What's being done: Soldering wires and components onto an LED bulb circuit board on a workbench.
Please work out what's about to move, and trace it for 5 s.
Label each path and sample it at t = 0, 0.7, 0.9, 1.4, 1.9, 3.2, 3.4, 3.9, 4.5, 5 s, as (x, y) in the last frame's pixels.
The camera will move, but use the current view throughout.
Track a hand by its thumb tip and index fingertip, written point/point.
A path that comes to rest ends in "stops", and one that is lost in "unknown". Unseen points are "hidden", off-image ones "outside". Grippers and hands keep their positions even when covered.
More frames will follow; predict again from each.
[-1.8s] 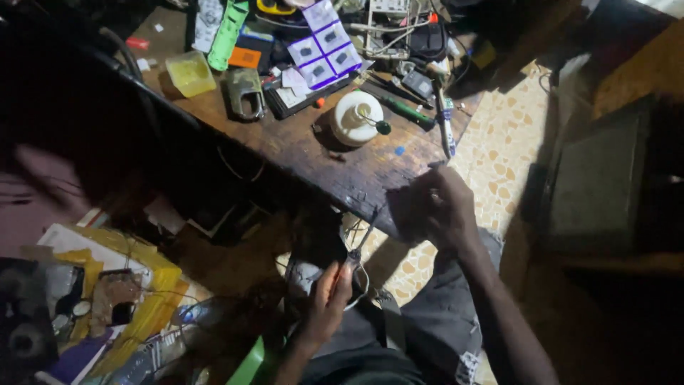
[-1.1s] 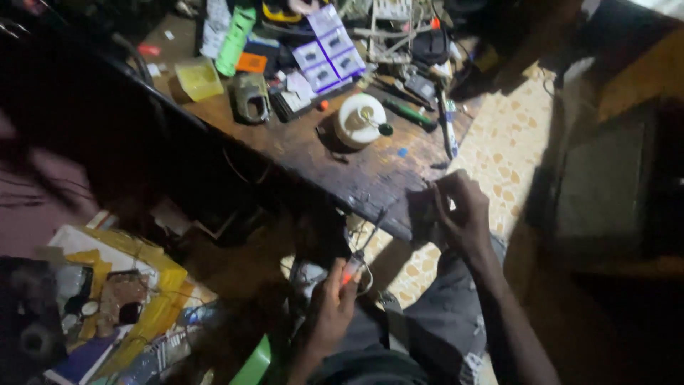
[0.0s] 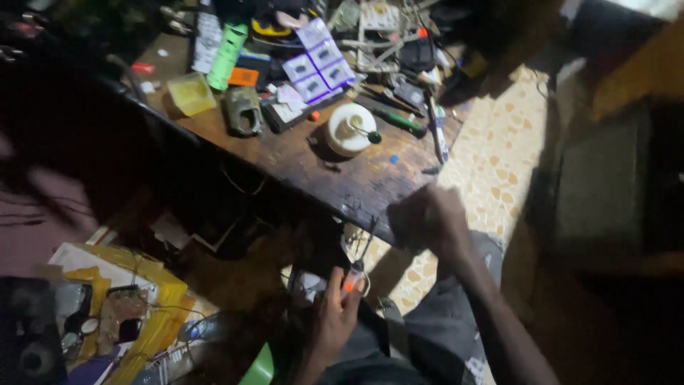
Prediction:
soldering iron with red indicator light: (354, 274) (347, 268) (349, 267) (348, 264) (348, 267) (481, 256) (502, 263) (468, 266) (472, 242) (475, 223)
thin solder wire: hidden hidden hidden hidden hidden (410, 280) (424, 262) (413, 260) (423, 262) (426, 252)
left hand: (358, 289)/(338, 269) (350, 280)/(340, 267) (354, 281)/(337, 263) (347, 277)/(341, 263) (347, 281)/(332, 265) (397, 257)/(399, 236) (301, 166)/(293, 156) (300, 157)/(294, 158) (317, 156)/(319, 156) (345, 148)/(346, 141)
right hand: (407, 217)/(405, 222) (395, 212)/(406, 220) (404, 223)/(403, 229) (402, 212)/(412, 202) (431, 189)/(433, 192) (510, 284)/(495, 249) (532, 289)/(501, 257) (488, 289)/(477, 261) (499, 266)/(480, 238) (467, 229)/(482, 216)

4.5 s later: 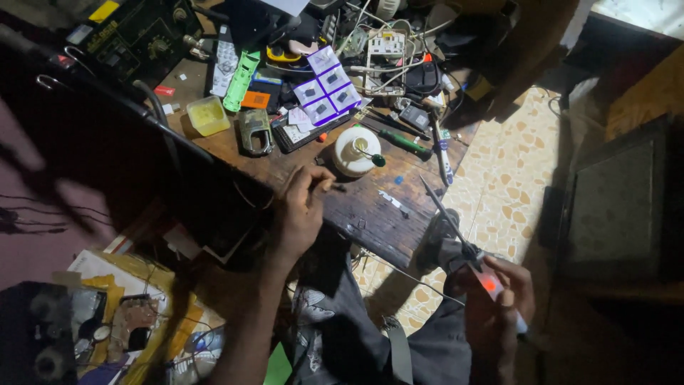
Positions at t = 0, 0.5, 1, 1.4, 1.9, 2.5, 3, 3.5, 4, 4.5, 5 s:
soldering iron with red indicator light: (479, 268) (483, 248) (480, 225) (438, 213) (422, 229) (430, 279) (420, 288) (417, 270) (399, 270) (413, 291) (421, 278)
thin solder wire: (430, 287) (433, 276) (431, 257) hidden hidden hidden hidden hidden hidden hidden (371, 280)
left hand: (327, 180)/(329, 180) (354, 173)/(354, 167) (344, 162)/(351, 154) (331, 154)/(341, 150) (330, 179)/(338, 171) (391, 281)/(396, 282) (388, 292)/(385, 299) (379, 284)/(378, 281) (361, 288)/(360, 284) (371, 290)/(372, 291) (305, 167)/(300, 175)
right hand: (505, 295)/(486, 264) (474, 255)/(489, 241) (483, 235)/(488, 218) (421, 222)/(418, 213) (408, 241)/(406, 229) (404, 296)/(413, 293) (394, 300)/(405, 304) (386, 281)/(400, 277) (372, 282)/(386, 281) (375, 301)/(396, 306) (399, 285)/(403, 285)

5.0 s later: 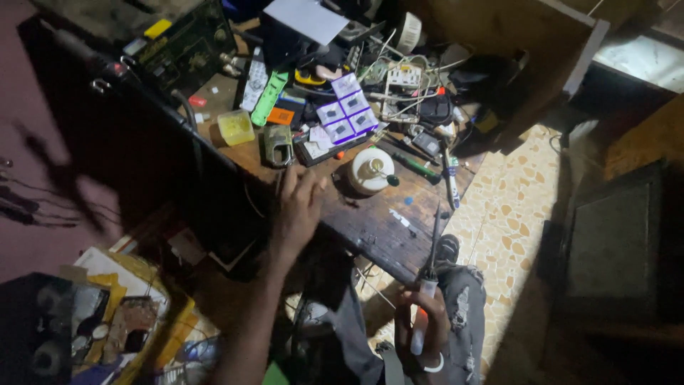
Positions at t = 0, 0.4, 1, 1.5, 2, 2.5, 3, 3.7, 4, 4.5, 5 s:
soldering iron with red indicator light: (426, 293) (439, 288) (457, 304) (447, 295) (457, 297) (468, 307) (469, 314) (423, 189) (447, 217) (447, 240) (445, 253)
white LED bulb housing: (371, 171) (371, 171) (371, 171) (371, 171) (371, 171) (371, 171) (371, 171) (371, 171) (378, 166) (379, 156) (380, 156)
purple and white component blister pack: (346, 112) (347, 111) (360, 93) (355, 88) (351, 83) (357, 88) stops
flat black device with white paper labels: (316, 147) (331, 145) (328, 108) (326, 78) hidden hidden hidden (315, 120) stops
thin solder wire: (378, 292) (387, 295) (407, 308) (399, 303) (407, 307) (412, 306) (413, 311) hidden hidden hidden hidden
left hand: (323, 180)/(317, 188) (338, 158)/(333, 121) (322, 130)/(347, 104) (309, 91)/(329, 60) (333, 124)/(343, 79) (322, 127)/(343, 129) (330, 120)/(345, 120) (390, 191)/(389, 190) (390, 186)/(390, 186) (401, 173)/(401, 170) (394, 176)/(400, 167)
right hand: (405, 298)/(409, 299) (421, 303)/(420, 298) (441, 327)/(438, 314) (434, 315)/(430, 306) (443, 316)/(442, 307) (447, 324)/(450, 317) (452, 342)/(449, 324) (393, 201)/(406, 191) (416, 227)/(429, 218) (415, 255)/(432, 249) (424, 273)/(434, 262)

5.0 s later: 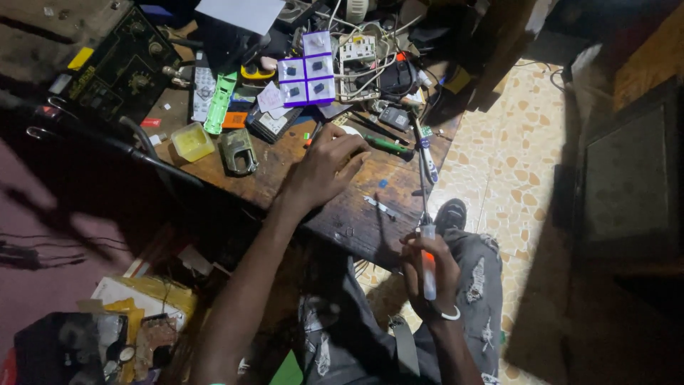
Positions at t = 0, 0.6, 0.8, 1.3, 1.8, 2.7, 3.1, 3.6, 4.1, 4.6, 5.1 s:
soldering iron with red indicator light: (426, 233) (412, 228) (412, 227) (394, 159) (396, 159) (455, 255) (460, 240) (461, 235) (451, 222) (427, 189) (424, 179)
white LED bulb housing: (346, 142) (340, 154) (339, 153) (346, 152) (348, 155) (336, 159) (336, 157) (340, 152) (342, 145) (335, 143) (336, 146)
small round green circuit board: hidden (351, 162) (348, 157) (357, 153) (365, 160) (359, 167) (359, 167) (361, 162) (356, 142) stops
thin solder wire: hidden hidden hidden hidden hidden (410, 279) (414, 252) (418, 252) (416, 244) hidden hidden
left hand: (361, 161)/(366, 151) (349, 134)/(346, 142) (341, 129)/(338, 140) (346, 129)/(345, 142) (354, 134)/(355, 149) (352, 185)/(352, 182) (348, 183)/(356, 180) (352, 175)/(351, 173) (346, 159)/(340, 158) (337, 149)/(332, 144) (339, 154)/(339, 145)
right hand: (408, 258)/(415, 246) (392, 252)/(396, 237) (388, 250)/(397, 237) (361, 174)/(381, 166) (363, 172)/(386, 163) (453, 266)/(467, 248) (464, 244)/(464, 236) (464, 239)/(465, 228) (457, 223)/(453, 214) (430, 190)/(428, 182) (427, 177)/(425, 171)

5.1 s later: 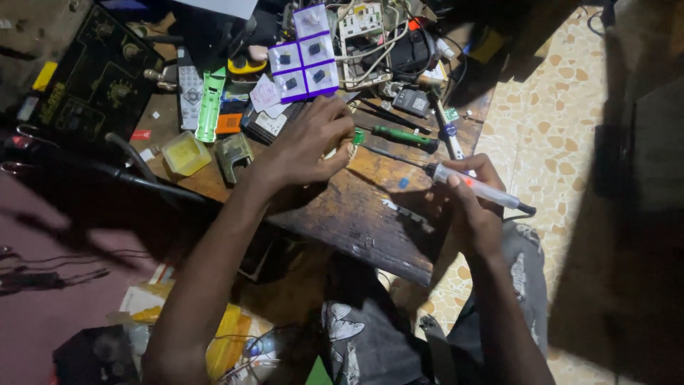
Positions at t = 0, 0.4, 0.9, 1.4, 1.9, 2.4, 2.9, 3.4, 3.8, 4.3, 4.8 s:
white LED bulb housing: (341, 144) (332, 147) (334, 146) (330, 149) (335, 152) (339, 137) (340, 169) (333, 155) stops
small round green circuit board: (358, 137) (347, 142) (342, 144) (332, 151) (335, 172) (339, 142) (345, 162) (340, 159) (334, 154) (330, 155) (349, 175)
left hand: (345, 154)/(345, 144) (339, 158)/(337, 143) (336, 163)/(332, 150) (332, 172)/(316, 159) (330, 186)/(321, 178) (340, 165)/(330, 158) (339, 168)/(328, 168) (341, 175)/(331, 164) (337, 173)/(329, 169) (327, 168)/(313, 177) (337, 173)/(332, 174)
right hand: (453, 175)/(449, 166) (448, 176)/(447, 170) (455, 177)/(452, 166) (438, 174)/(440, 160) (436, 185)/(438, 173) (432, 181)/(433, 168) (457, 182)/(456, 168) (445, 186)/(446, 170) (434, 182)/(436, 166) (435, 177)/(435, 162) (440, 185)/(436, 170)

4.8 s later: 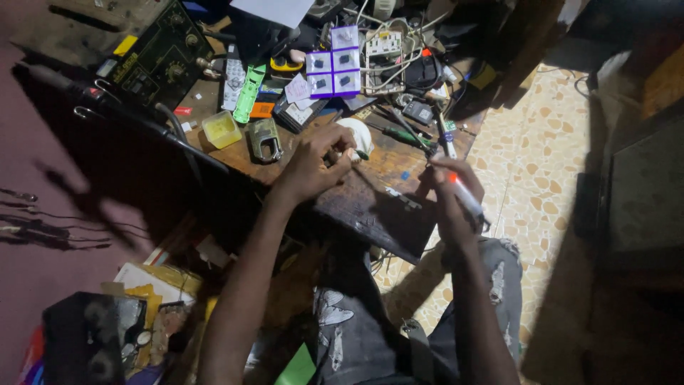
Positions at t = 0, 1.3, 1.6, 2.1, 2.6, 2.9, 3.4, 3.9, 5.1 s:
soldering iron with red indicator light: (445, 169) (437, 217) (434, 227) (414, 209) (415, 208) (416, 209) (463, 248) (480, 217) (463, 242)
white LED bulb housing: (352, 139) (373, 161) (380, 161) (377, 156) (371, 161) stops
small round green circuit board: (362, 155) hidden (385, 213) (387, 209) (382, 213) stops
thin solder wire: hidden hidden hidden hidden hidden hidden (413, 277) (441, 253) (438, 263)
left hand: (352, 154)/(348, 154) (373, 208)/(380, 198) (384, 212)/(386, 204) (385, 207)/(389, 201) (377, 221)/(374, 220) stops
right hand: (436, 172)/(433, 161) (412, 224)/(423, 219) (409, 233)/(422, 230) (393, 218)/(404, 210) (392, 220)/(402, 210) (392, 221)/(402, 211) (441, 252)/(471, 236) (483, 211)/(481, 210) (459, 236)/(458, 231)

